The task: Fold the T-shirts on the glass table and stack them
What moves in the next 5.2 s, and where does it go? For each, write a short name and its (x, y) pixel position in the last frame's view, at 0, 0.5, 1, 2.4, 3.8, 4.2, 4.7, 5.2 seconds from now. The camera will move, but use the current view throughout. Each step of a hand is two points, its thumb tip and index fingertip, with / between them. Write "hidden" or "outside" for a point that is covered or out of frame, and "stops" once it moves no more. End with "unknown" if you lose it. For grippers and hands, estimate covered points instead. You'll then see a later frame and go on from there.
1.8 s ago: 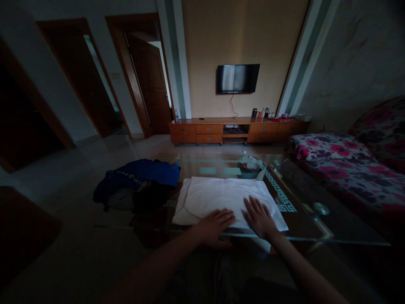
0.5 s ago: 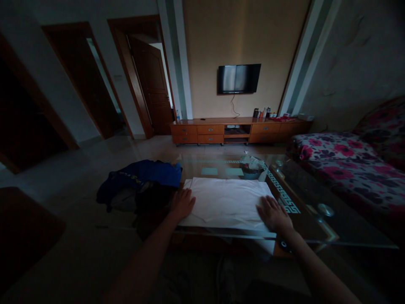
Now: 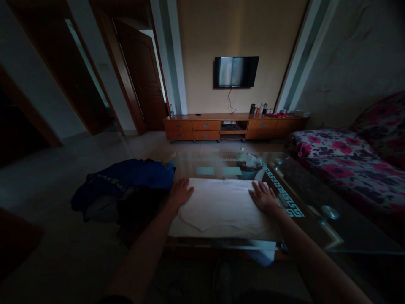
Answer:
white T-shirt: (224, 207) (224, 207) (224, 207) (224, 207) (232, 216) (231, 216) (231, 215) (234, 219)
left hand: (193, 186)/(190, 178) (190, 185)/(184, 178) (186, 192)/(183, 183) (182, 208)/(171, 206) (198, 222)/(203, 221) (196, 224)/(200, 225) stops
right hand: (251, 190)/(256, 182) (250, 187)/(257, 181) (253, 192)/(257, 184) (232, 225)/(232, 216) (229, 217)/(223, 192) (226, 214)/(216, 200) (233, 193)/(230, 193) (237, 203)/(235, 183)

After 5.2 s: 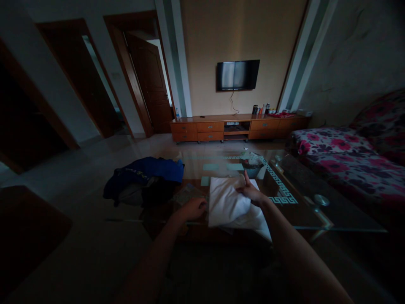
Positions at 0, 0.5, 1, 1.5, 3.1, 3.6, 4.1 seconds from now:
white T-shirt: (235, 204) (236, 205) (233, 202) (230, 203) (235, 199) (229, 199) (229, 203)
left hand: (205, 208)/(208, 208) (212, 209)/(213, 205) (207, 208)/(210, 193) (222, 206)/(228, 189) (254, 226)/(258, 217) (231, 229)/(236, 222) (223, 228)/(232, 222)
right hand: (237, 189)/(236, 175) (240, 196)/(232, 179) (224, 192)/(227, 175) (228, 186)/(231, 175) unknown

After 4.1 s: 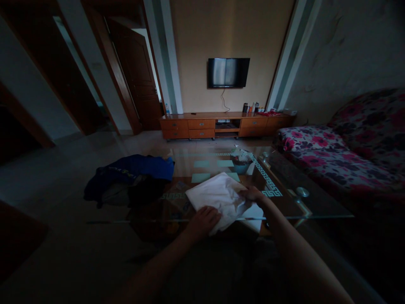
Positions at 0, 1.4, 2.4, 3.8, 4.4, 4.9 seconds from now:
white T-shirt: (219, 199) (211, 186) (212, 202) (224, 192) (250, 189) (277, 189)
left hand: (212, 224)/(221, 217) (190, 180)/(189, 180) (194, 187)/(195, 181) (191, 197)/(192, 196) stops

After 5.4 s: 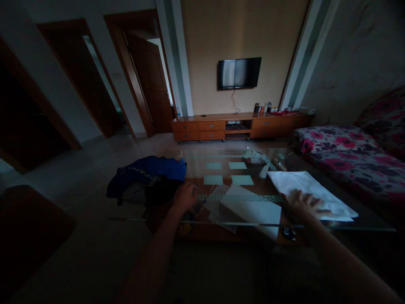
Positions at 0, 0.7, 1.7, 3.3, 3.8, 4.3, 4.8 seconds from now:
blue Yantai Marathon T-shirt: (147, 171) (147, 171) (229, 206) (216, 201) (218, 215) (197, 205) (209, 208)
left hand: (194, 192)/(195, 190) (159, 174)/(157, 170) (213, 188)/(212, 184) unknown
right hand: (284, 192)/(299, 192) (275, 188)/(283, 185) (235, 186)/(241, 196) (282, 168)/(281, 166) (227, 196)/(228, 176) (225, 235)/(218, 212) (241, 186)/(243, 189)

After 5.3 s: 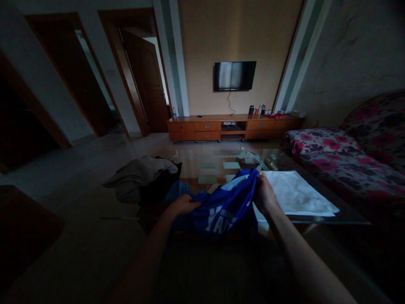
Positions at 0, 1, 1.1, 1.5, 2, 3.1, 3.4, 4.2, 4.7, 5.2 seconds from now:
blue Yantai Marathon T-shirt: (218, 209) (220, 212) (219, 212) (219, 216) (216, 232) (222, 239) (223, 241) (224, 199) (216, 182) (219, 193)
left hand: (201, 202)/(196, 203) (205, 192)/(203, 191) (203, 191)/(201, 191) (194, 192)/(191, 190) (167, 195)/(178, 189) (134, 169)/(143, 165) (122, 146)/(131, 142) (141, 170)/(140, 168) (189, 151)/(185, 142) (202, 184)/(200, 177)

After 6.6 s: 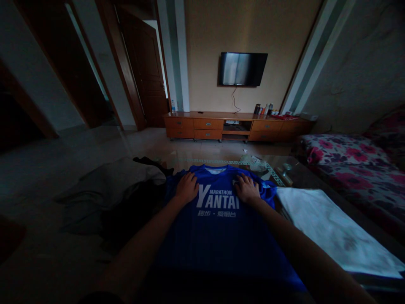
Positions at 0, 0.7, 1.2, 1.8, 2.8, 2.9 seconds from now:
left hand: (198, 184)/(198, 178) (192, 185)/(192, 182) (178, 181)/(175, 180) (167, 172)/(170, 167) (200, 200)/(211, 187) (199, 198)/(206, 187)
right hand: (236, 184)/(238, 176) (241, 191)/(246, 183) (241, 191)/(247, 183) unknown

